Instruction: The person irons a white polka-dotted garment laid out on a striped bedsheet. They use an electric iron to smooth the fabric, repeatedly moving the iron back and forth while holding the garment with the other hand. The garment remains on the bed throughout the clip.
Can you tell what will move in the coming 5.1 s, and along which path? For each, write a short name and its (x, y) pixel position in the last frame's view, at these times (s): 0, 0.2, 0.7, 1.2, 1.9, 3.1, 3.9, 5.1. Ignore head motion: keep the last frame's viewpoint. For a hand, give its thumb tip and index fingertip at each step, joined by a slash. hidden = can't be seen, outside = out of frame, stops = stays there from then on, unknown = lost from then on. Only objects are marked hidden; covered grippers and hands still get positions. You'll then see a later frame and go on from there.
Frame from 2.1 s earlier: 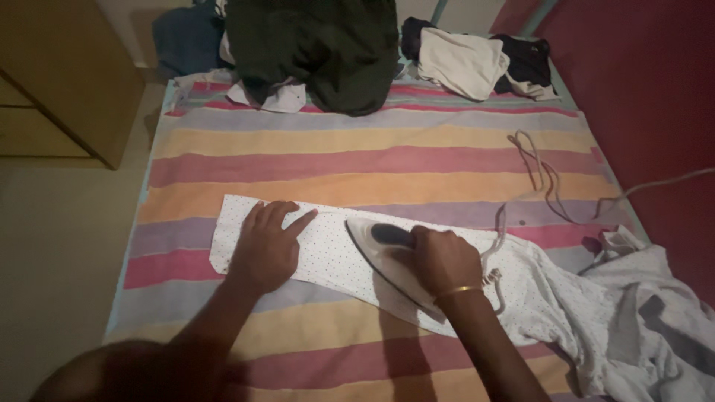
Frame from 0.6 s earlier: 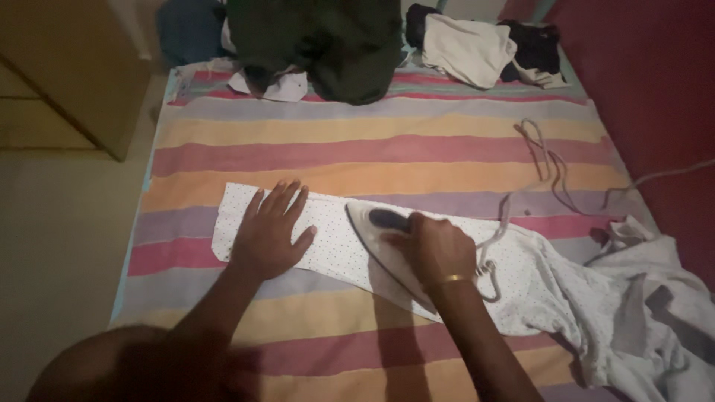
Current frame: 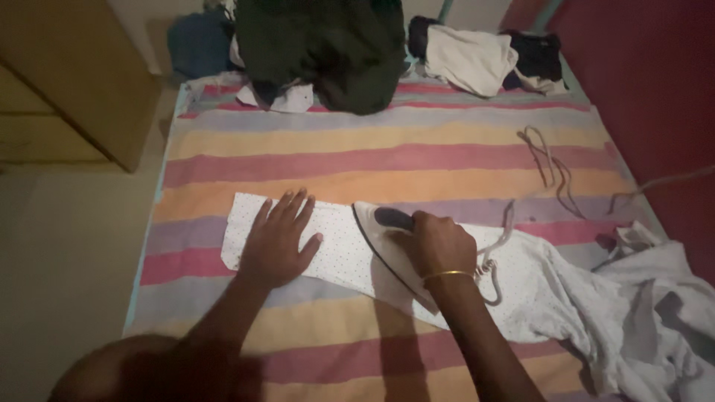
white electric iron with dark handle: (400, 246) (393, 265) (388, 258) (380, 255) (370, 255) (418, 253) (437, 282) (480, 263)
right hand: (388, 233)/(414, 233) (381, 255)/(411, 254) (374, 251)/(405, 250) (369, 242)/(397, 243) (358, 245)/(386, 246) (404, 242)/(433, 239) (424, 283)/(452, 272) (475, 249)/(486, 244)

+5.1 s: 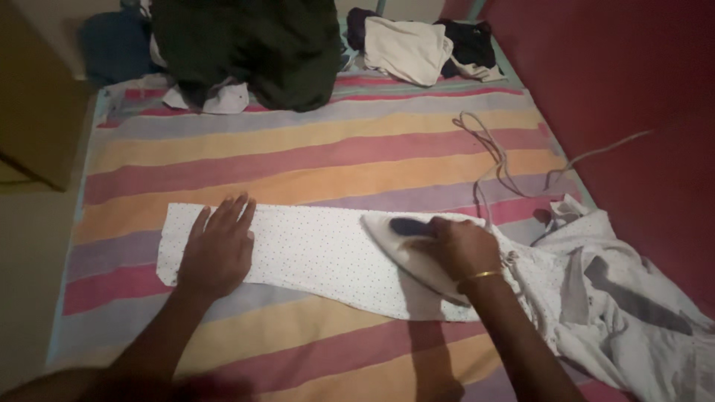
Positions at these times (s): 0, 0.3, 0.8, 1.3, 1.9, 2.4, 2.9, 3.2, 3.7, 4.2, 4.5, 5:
white electric iron with dark handle: (425, 251) (418, 265) (436, 264) (433, 270) (440, 250) (452, 236) (415, 250) (396, 250) (354, 243) (333, 240) (313, 240) (301, 243)
left hand: (249, 235)/(250, 202) (248, 237)/(249, 201) (249, 237)/(250, 202) (249, 235)/(249, 201) (250, 236)/(250, 202) (249, 234)/(249, 199) (248, 236)/(248, 201) (248, 236)/(247, 202) (247, 238)/(247, 204) (250, 238)/(245, 200) (250, 235)/(226, 191) (208, 225)/(191, 192)
right hand: (418, 238)/(429, 232) (408, 263)/(435, 256) (426, 259)/(451, 254) (422, 262)/(443, 257) (427, 243)/(444, 236) (436, 221)/(463, 223) (400, 244)/(425, 238) (381, 240)/(406, 238) (341, 228)/(365, 228) (322, 227)/(339, 228) (299, 226)/(319, 224) (288, 230)/(314, 226)

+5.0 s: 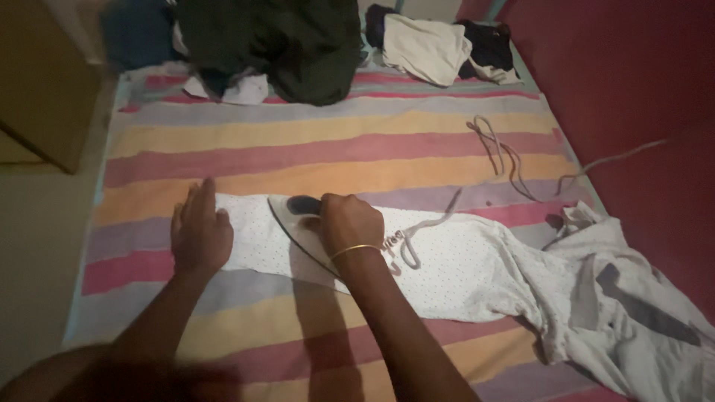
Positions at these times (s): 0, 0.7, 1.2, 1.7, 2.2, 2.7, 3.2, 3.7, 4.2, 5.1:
white electric iron with dark handle: (315, 232) (276, 250) (264, 249) (266, 228) (273, 231) (267, 234) (326, 245) (387, 261) (404, 260) (409, 244)
left hand: (223, 212)/(207, 179) (194, 211)/(183, 184) (192, 209)/(173, 198) (187, 209)/(173, 208) (189, 209)/(176, 200) (191, 208)/(178, 199) (189, 210)/(176, 203) (298, 237)/(278, 204) (329, 256)/(323, 219) (335, 258)/(326, 217)
right hand: (302, 219)/(328, 217) (267, 252)/(294, 242) (255, 249)/(281, 238) (257, 225)/(277, 220) (260, 219)/(286, 217) (255, 228)/(281, 220) (309, 238)/(337, 232) (372, 250)/(399, 248) (394, 250)/(417, 256) (396, 229)/(423, 232)

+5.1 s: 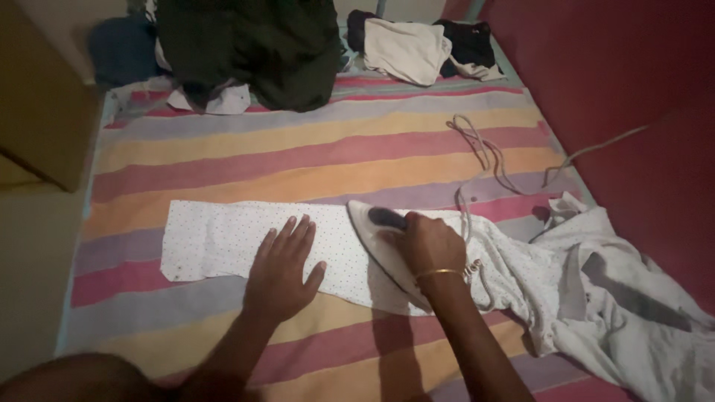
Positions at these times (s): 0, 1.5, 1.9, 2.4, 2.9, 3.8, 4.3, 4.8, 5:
white electric iron with dark handle: (395, 247) (421, 243) (404, 272) (444, 237) (417, 271) (416, 254) (392, 274) (401, 241) (388, 257)
right hand: (382, 233)/(410, 234) (405, 231)/(436, 231) (395, 261)/(417, 260) (433, 227)/(459, 223) (403, 266)/(435, 257) (404, 242)/(428, 235) (378, 269)/(409, 261) (385, 228)/(415, 225) (376, 249)/(401, 252)

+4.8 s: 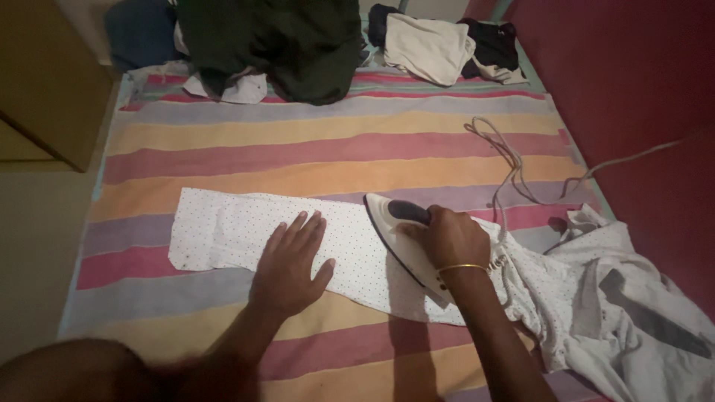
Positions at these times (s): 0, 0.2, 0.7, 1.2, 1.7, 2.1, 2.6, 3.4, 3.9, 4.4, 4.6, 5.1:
white electric iron with dark handle: (414, 241) (401, 257) (398, 241) (387, 261) (383, 258) (383, 245) (374, 251) (373, 240) (372, 244) (376, 247) (378, 259) (398, 266)
right hand: (400, 227)/(430, 226) (389, 248)/(414, 253) (382, 229)/(413, 228) (372, 252)/(401, 250) (366, 249)/(397, 247) (368, 231)/(396, 228) (359, 241)/(389, 241) (358, 227)/(384, 232) (358, 231)/(385, 234) (360, 233)/(391, 236) (364, 248)/(391, 249) (392, 258)/(414, 253)

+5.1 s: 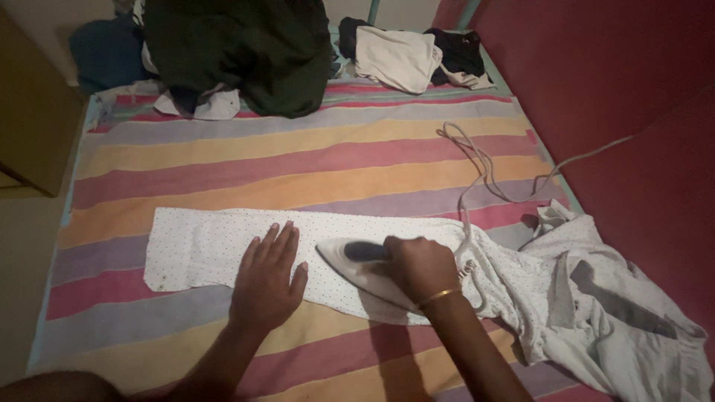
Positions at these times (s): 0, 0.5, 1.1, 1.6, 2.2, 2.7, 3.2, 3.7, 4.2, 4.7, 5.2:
white electric iron with dark handle: (378, 271) (395, 263) (401, 274) (410, 277) (422, 284) (428, 271) (439, 246) (413, 252) (385, 256) (372, 256) (328, 258)
left hand: (304, 265)/(294, 229) (302, 263)/(293, 230) (303, 264)/(293, 228) (304, 265)/(294, 229) (302, 264)/(292, 228) (302, 264)/(292, 228) (302, 264)/(292, 228) (302, 264)/(292, 228) (301, 264)/(291, 228) (270, 251)/(269, 213) (235, 247)/(231, 214)
right hand: (371, 263)/(392, 257) (379, 258)/(412, 253) (391, 271)/(418, 262) (397, 271)/(425, 266) (414, 288)/(435, 273) (419, 271)/(441, 262) (422, 238)/(446, 236) (400, 244)/(423, 238) (374, 241)/(395, 242) (363, 242)/(385, 243) (317, 245)/(344, 242)

